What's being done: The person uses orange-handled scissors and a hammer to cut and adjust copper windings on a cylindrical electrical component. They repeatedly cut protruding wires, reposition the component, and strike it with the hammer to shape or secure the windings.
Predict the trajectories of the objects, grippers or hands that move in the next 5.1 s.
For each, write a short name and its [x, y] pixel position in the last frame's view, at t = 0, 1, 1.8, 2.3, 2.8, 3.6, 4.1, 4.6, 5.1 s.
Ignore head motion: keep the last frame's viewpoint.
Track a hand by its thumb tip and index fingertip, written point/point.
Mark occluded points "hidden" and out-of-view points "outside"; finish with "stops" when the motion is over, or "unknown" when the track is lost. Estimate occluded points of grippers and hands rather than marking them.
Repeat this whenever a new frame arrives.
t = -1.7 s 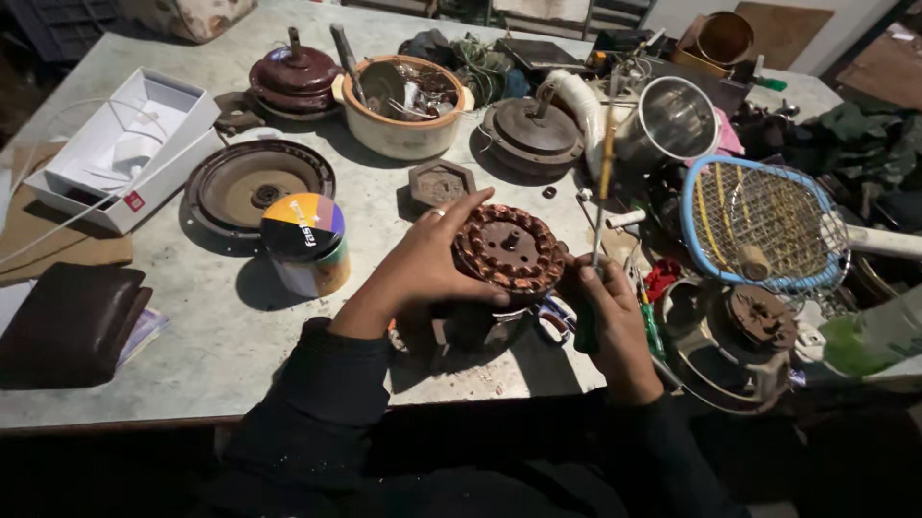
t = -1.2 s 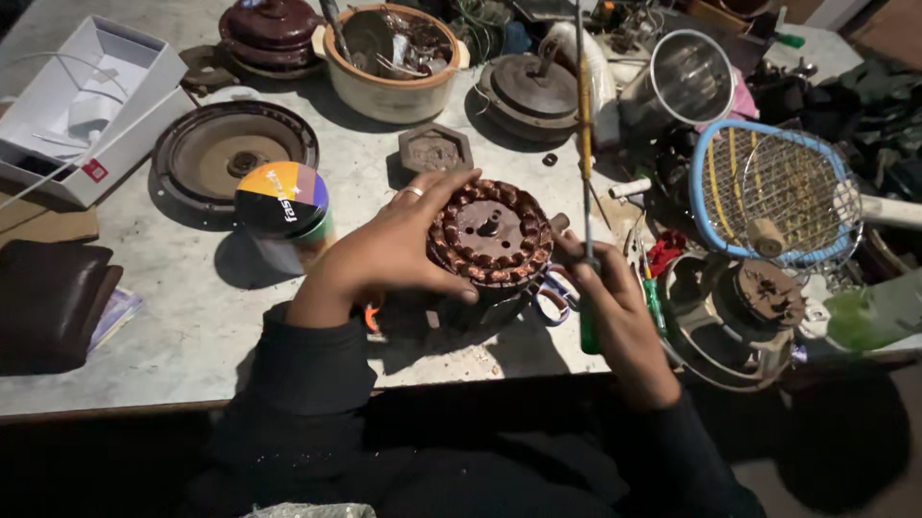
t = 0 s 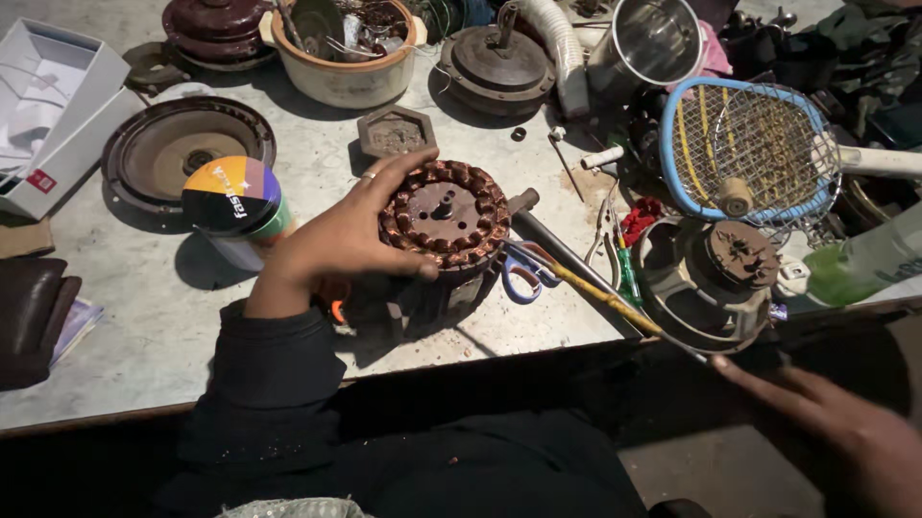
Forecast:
copper-wound motor stator: [444, 216] [449, 219] [454, 225] [448, 233] [451, 226] [448, 232] [451, 239] [446, 223] [435, 223]
long screwdriver with yellow-wrapped shaft and green handle: [655, 331] [551, 357] [619, 337] [523, 361] [561, 358] [619, 353] [549, 353] [552, 320] [633, 251]
left hand: [431, 275]/[432, 151] [446, 239]/[434, 154] [490, 166]/[463, 172] [485, 174]/[470, 171] [483, 171]/[474, 172] [487, 170]/[473, 178] [485, 170]/[479, 176] [474, 150]/[462, 160] [422, 140]/[443, 157]
right hand: [802, 443]/[744, 370] [560, 422]/[569, 385] [712, 465]/[686, 369] [520, 413]/[533, 381] [589, 428]/[589, 383] [696, 449]/[663, 379] [567, 423]/[567, 379] [588, 406]/[584, 353] [678, 372]/[668, 295]

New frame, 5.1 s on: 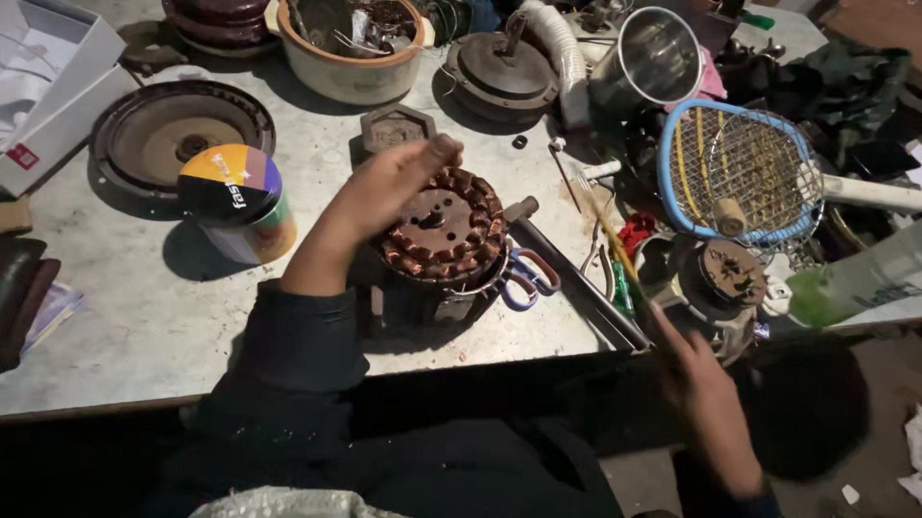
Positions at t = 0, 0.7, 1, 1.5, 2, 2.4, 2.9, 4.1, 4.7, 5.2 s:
copper-wound motor stator: [441, 227] [462, 234] stops
long screwdriver with yellow-wrapped shaft and green handle: [627, 266] [544, 236] [553, 237] stops
small green and yellow screwdriver: [619, 276] [619, 276] [619, 276] [624, 268] [609, 259] [580, 271] [525, 295] [499, 297] [509, 295] [492, 287]
left hand: [438, 145]/[450, 163] [443, 162]/[470, 153] [457, 175]/[460, 152] [451, 169]/[464, 173] [435, 161]/[462, 182] [440, 165]/[467, 178] [449, 165]/[464, 184] [456, 169]/[461, 185] stops
right hand: [665, 385]/[659, 310] [527, 306]/[524, 275] [532, 303]/[525, 267] [624, 283]/[632, 279] [617, 275]/[630, 273] [610, 286]/[609, 247] [578, 351]/[529, 289] [524, 342]/[510, 296] [553, 343]/[516, 287] [546, 319]/[506, 282]

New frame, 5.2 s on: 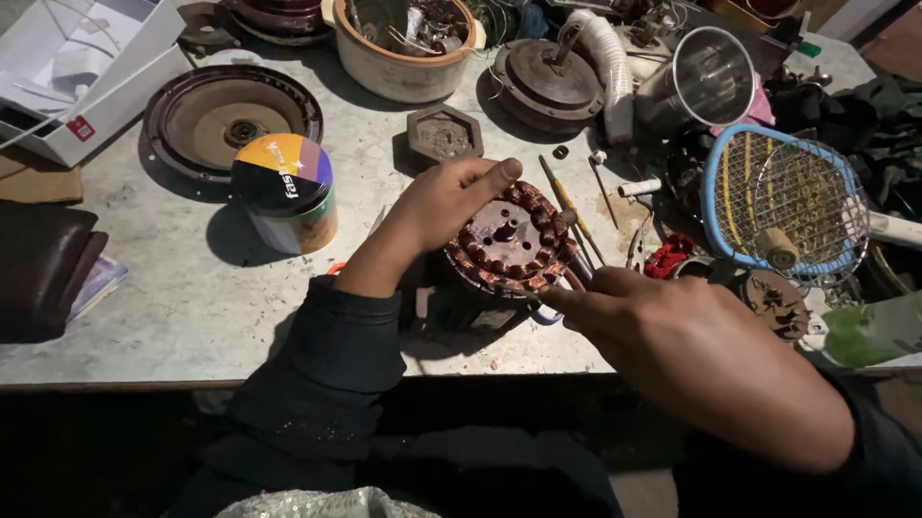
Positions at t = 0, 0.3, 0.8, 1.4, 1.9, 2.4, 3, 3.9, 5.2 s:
copper-wound motor stator: [507, 240] [507, 239] [509, 238] [507, 237] [507, 233] [503, 221] [496, 227] [498, 235] [501, 237]
small green and yellow screwdriver: [539, 295] [536, 293] [528, 297] [673, 339] [501, 279] [463, 261] [460, 271] [517, 310] [512, 330]
right hand: [596, 334]/[553, 291] [604, 347]/[548, 279] [556, 365]/[536, 294] [671, 352]/[704, 314] [502, 295]/[500, 260] [471, 286]/[477, 259] [463, 314]/[483, 270] [521, 361]/[518, 293] [499, 340]/[497, 310]

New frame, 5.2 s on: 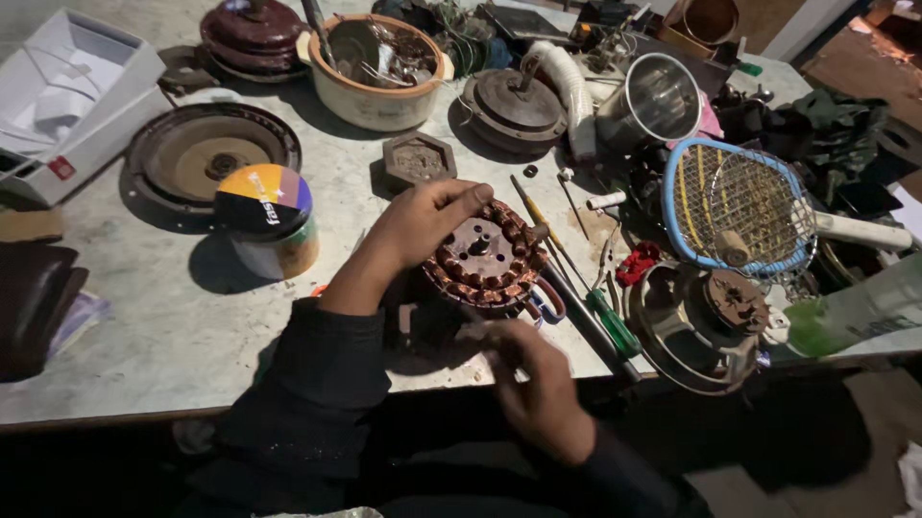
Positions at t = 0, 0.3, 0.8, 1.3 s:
small green and yellow screwdriver: [497, 342] [458, 303] [489, 281] [551, 353]
right hand: [485, 353]/[482, 324] [479, 327]/[464, 280] [474, 303]/[475, 272] [548, 382]/[526, 337]

